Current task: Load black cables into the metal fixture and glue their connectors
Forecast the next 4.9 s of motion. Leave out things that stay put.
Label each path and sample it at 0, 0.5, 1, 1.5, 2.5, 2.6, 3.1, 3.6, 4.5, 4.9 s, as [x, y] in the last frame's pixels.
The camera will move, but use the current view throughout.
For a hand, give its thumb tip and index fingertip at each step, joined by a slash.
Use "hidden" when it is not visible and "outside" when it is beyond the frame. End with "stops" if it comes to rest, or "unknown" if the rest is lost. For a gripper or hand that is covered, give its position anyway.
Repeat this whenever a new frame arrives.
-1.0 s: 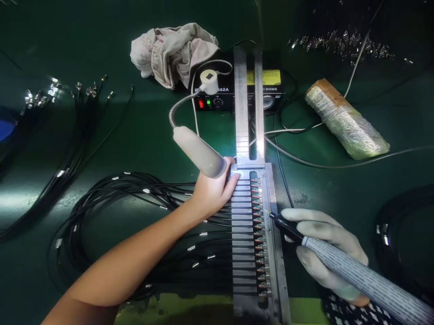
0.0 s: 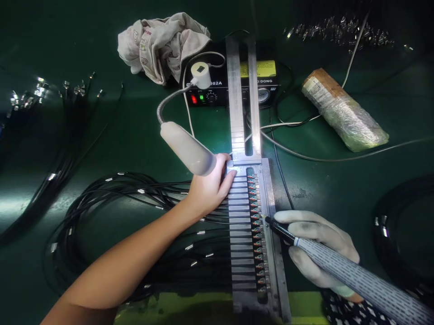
grey patterned pen tool with black tip: [349, 273] [347, 270] [344, 267] [347, 269] [356, 279] [353, 284] [347, 277] [349, 280] [348, 275] [347, 291]
right hand: [291, 241]/[292, 231] [292, 242]/[290, 230] [290, 238]/[288, 228] [293, 239]/[291, 229] [301, 248]/[303, 238] [298, 251]/[298, 241] [292, 246]/[291, 234] [293, 249]/[292, 239] [294, 246]/[292, 234] [297, 260]/[295, 250]

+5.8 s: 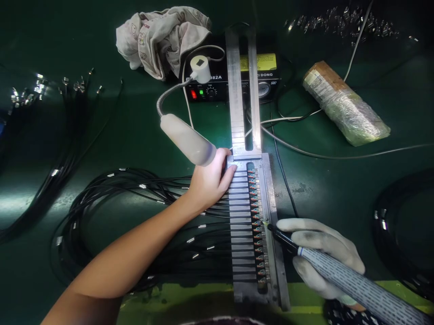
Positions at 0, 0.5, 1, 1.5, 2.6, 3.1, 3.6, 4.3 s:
grey patterned pen tool with black tip: [346, 279] [345, 276] [349, 279] [345, 290] [348, 294] [347, 292] [345, 290] [356, 308]
right hand: [296, 252]/[293, 240] [296, 249]/[293, 238] [294, 249]/[295, 237] [294, 262]/[293, 251] [296, 263]/[294, 251] [295, 261]/[293, 247] [296, 257]/[294, 247] [306, 271]/[307, 263]

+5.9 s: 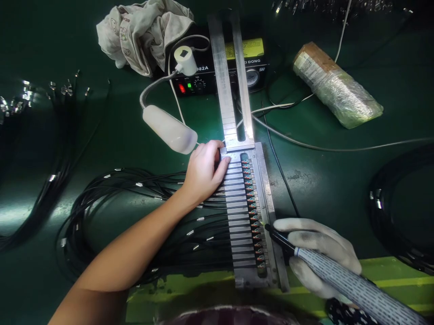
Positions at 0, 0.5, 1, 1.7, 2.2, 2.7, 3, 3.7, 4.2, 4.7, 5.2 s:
grey patterned pen tool with black tip: [342, 281] [342, 276] [351, 297] [348, 293] [347, 294] [346, 293] [344, 292] [344, 287] [353, 313] stops
right hand: [294, 251]/[292, 240] [293, 249]/[291, 238] [302, 261]/[300, 253] [296, 258]/[292, 250] [296, 260]/[293, 252] [297, 260]/[294, 250] [298, 261]/[294, 252] [293, 257]/[292, 246] [301, 273]/[300, 265] [296, 266]/[295, 259] [296, 272]/[295, 261]

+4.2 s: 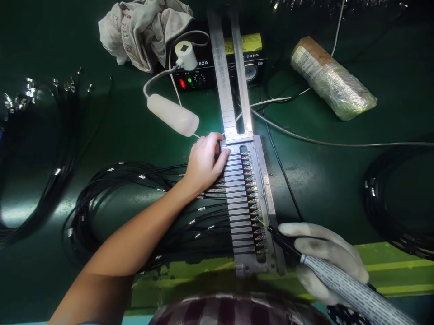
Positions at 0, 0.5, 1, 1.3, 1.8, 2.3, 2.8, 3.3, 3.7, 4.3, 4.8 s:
grey patterned pen tool with black tip: [344, 284] [343, 281] [345, 284] [345, 284] [345, 283] [344, 279] [347, 300] [349, 297] [350, 299] stops
right hand: [297, 254]/[296, 245] [293, 248]/[291, 240] [293, 254]/[292, 242] [293, 255]/[292, 242] [292, 253]/[291, 242] [293, 249]/[291, 239] [294, 262]/[292, 253] [293, 259]/[292, 250] [296, 262]/[295, 255] [294, 258]/[293, 250] [294, 258]/[293, 251]

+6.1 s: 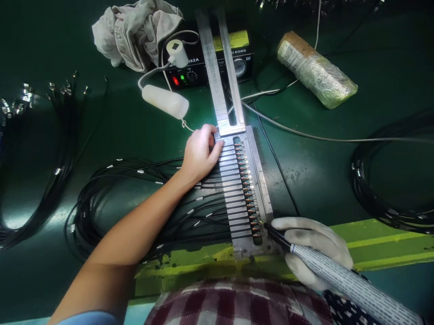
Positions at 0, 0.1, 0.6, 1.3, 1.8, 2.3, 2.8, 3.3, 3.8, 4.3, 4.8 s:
grey patterned pen tool with black tip: [340, 279] [341, 279] [341, 278] [338, 273] [347, 284] [355, 298] [349, 297] [349, 298] [348, 297] [348, 294] [349, 311]
right hand: [291, 246]/[288, 241] [292, 246]/[288, 241] [290, 246]/[288, 240] [290, 243]/[286, 235] [289, 245]/[287, 238] [296, 256]/[296, 248] [290, 252]/[287, 246] [291, 257]/[288, 250] [291, 256]/[288, 249] [290, 253]/[287, 245] [293, 267]/[290, 258]

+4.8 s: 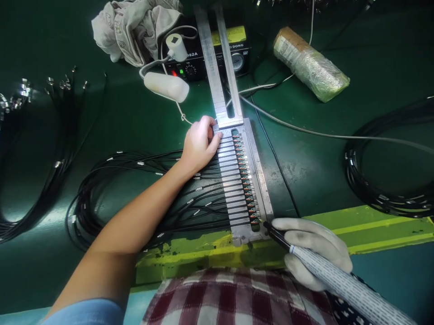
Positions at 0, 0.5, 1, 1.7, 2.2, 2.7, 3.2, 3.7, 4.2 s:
grey patterned pen tool with black tip: [340, 281] [339, 277] [341, 279] [339, 275] [340, 278] [345, 293] [342, 291] [344, 292] [348, 297]
right hand: [289, 248]/[286, 238] [287, 243]/[285, 234] [290, 246]/[286, 237] [288, 244]/[285, 235] [288, 242]/[285, 234] [295, 256]/[292, 247] [288, 252]/[286, 242] [289, 253]/[287, 243] [293, 252]/[292, 246]

